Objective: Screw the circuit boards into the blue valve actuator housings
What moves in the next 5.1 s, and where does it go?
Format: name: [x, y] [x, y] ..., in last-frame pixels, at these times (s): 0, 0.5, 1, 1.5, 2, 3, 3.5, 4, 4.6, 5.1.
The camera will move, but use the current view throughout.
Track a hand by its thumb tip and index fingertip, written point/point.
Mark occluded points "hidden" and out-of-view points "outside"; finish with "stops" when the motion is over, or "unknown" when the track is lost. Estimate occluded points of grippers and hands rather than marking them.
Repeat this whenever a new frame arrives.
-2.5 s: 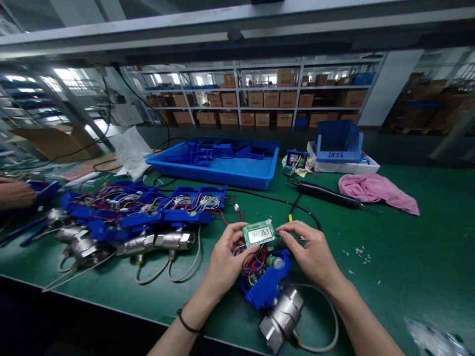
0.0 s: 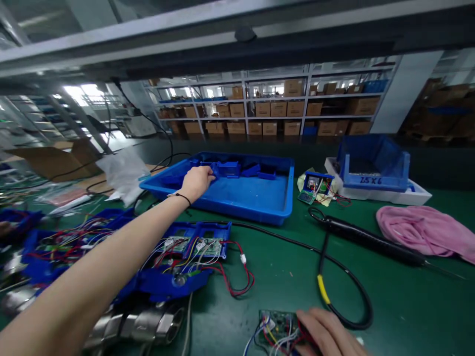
green circuit board with display: hidden [286, 335] [283, 330] [282, 330] [282, 332] [286, 329] [282, 325] [283, 323] [283, 325] [281, 321]
blue plastic board frame: [208, 175] [243, 248] [275, 280] [272, 269] [258, 249] [258, 270] [282, 312] [287, 308] [285, 309] [283, 304]
left hand: [214, 179]/[211, 177] [253, 261]/[249, 254] [288, 262]/[283, 267] [255, 268]/[250, 278] [238, 264]/[235, 258] [259, 288]/[254, 276] outside/[279, 311] outside/[286, 320] [287, 351]/[281, 315] [285, 343]/[283, 311]

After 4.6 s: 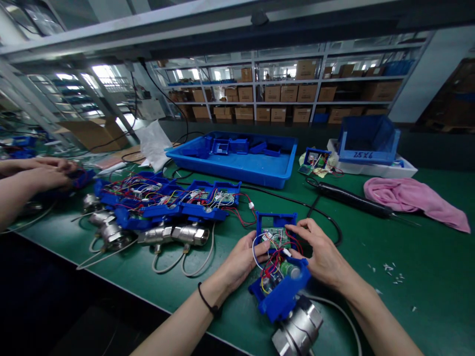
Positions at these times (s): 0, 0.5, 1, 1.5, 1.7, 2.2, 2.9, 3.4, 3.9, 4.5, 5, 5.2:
blue plastic board frame: [276, 226] [275, 225] [273, 224] [273, 224] [274, 224] [274, 224] [271, 221] [273, 219] [273, 217] [270, 216] [273, 217] [276, 221]
left hand: [275, 243]/[274, 233] [274, 241]/[275, 231] [275, 239]/[271, 231] [274, 236]/[270, 229] [275, 236]/[270, 229] [276, 236]/[271, 229] [275, 238]/[270, 232] [273, 238]/[268, 229] [256, 233]/[264, 226] [258, 225]/[259, 214] [261, 229]/[262, 219] [264, 233]/[265, 222]
right hand: [292, 248]/[285, 227] [288, 241]/[285, 228] [287, 240]/[282, 227] [285, 239]/[282, 227] [284, 239]/[281, 227] [285, 239]/[282, 227] [287, 238]/[283, 232] [289, 237]/[284, 232] [291, 239]/[284, 234] [292, 243]/[283, 239] [294, 239]/[288, 233] [294, 236]/[289, 230]

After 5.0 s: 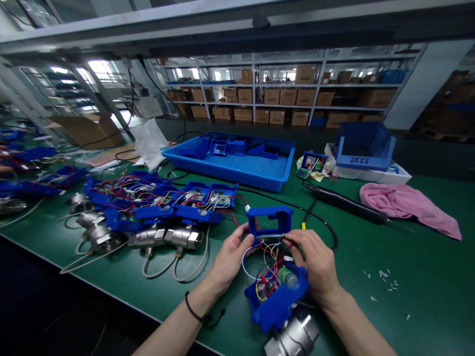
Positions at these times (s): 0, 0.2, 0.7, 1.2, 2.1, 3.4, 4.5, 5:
black electric screwdriver: [350, 206] [350, 206] [350, 206] [350, 206] [350, 206] [350, 206] [345, 202] [366, 180]
left hand: [256, 234]/[258, 222] [259, 238]/[261, 226] [267, 249]/[263, 231] [272, 241]/[268, 235] [271, 238]/[268, 232] [273, 237]/[268, 233] [273, 237]/[267, 238] [272, 238]/[268, 238]
right hand: [290, 244]/[284, 238] [290, 241]/[285, 235] [288, 240]/[284, 235] [286, 237]/[283, 233] [283, 239]/[280, 234] [284, 245]/[280, 235] [345, 205]/[344, 196] [361, 196]/[364, 178]

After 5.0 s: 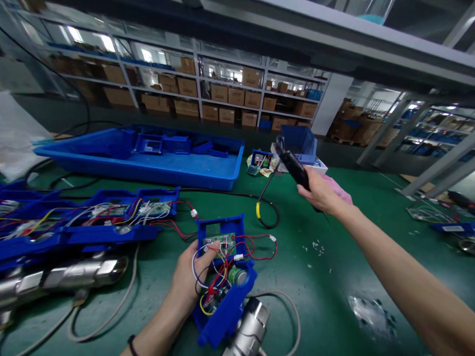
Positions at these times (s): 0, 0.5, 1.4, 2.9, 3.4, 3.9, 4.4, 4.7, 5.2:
blue plastic board frame: [221, 232] [220, 232] [221, 233] [226, 237] [226, 236] [226, 236] [230, 239] [234, 248] [233, 248]
black electric screwdriver: [300, 175] [370, 212] [395, 189] [293, 224] [288, 227] [292, 228] [321, 195] [307, 199] [300, 203]
left hand: [223, 243]/[218, 244] [225, 240]/[218, 244] [225, 240]/[219, 244] [222, 243]/[221, 245] [222, 244]/[220, 245] [222, 243]/[221, 245] [221, 251]/[224, 242] [208, 263]/[226, 238] [206, 266]/[228, 236]
right hand: [297, 188]/[299, 173] [374, 185]/[363, 183] [369, 181]/[378, 176] [284, 209]/[296, 196] [277, 218]/[288, 207] [287, 211]/[300, 200] [378, 159]/[366, 156] [327, 175]/[329, 161] [317, 177]/[322, 162]

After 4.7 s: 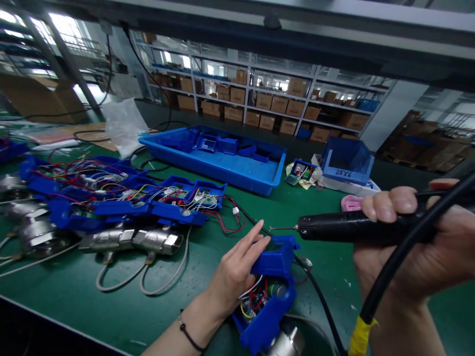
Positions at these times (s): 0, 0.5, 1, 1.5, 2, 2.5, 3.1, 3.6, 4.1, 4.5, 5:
blue plastic board frame: [275, 254] [274, 254] [273, 255] [273, 257] [266, 240] stops
black electric screwdriver: [386, 227] [377, 230] [374, 230] [372, 227] [391, 229] [377, 233] [368, 271] [365, 269] [358, 286] [363, 281] [405, 285]
left hand: [248, 260]/[269, 241] [245, 263]/[271, 241] [244, 263]/[272, 241] [244, 265]/[272, 245] [257, 249]/[258, 243] [257, 244]/[254, 248] stops
right hand: [433, 205]/[435, 188] [418, 206]/[425, 188] [413, 208]/[414, 190] [409, 205]/[406, 185] [457, 208]/outside [366, 217]/[382, 200] [367, 253]/[382, 244] [359, 254]/[381, 241] [340, 278]/[349, 284] [338, 273]/[349, 261] [365, 264]/[375, 246]

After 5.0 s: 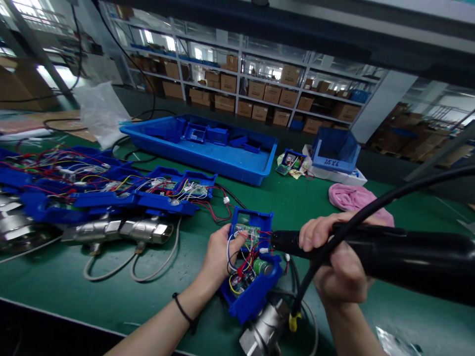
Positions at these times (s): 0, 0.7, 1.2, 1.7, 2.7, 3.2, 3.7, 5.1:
green circuit board with display: [249, 235] [244, 231] [244, 233] [248, 232] [244, 235] [244, 234] [242, 235] [239, 235]
black electric screwdriver: [367, 252] outside outside [457, 250] [337, 216] [334, 216] [313, 222] [298, 265]
left hand: [249, 230]/[245, 234] [251, 232]/[235, 208] [232, 222]/[229, 203] [242, 226]/[241, 220] [246, 236]/[247, 235] [245, 238]/[241, 221] [244, 242]/[239, 216] [239, 241]/[240, 216]
right hand: [337, 237]/[346, 222] [466, 263]/outside outside outside [368, 199]/[366, 182] [361, 201]/[359, 185] [316, 206]/[324, 193] [239, 260]/[246, 252]

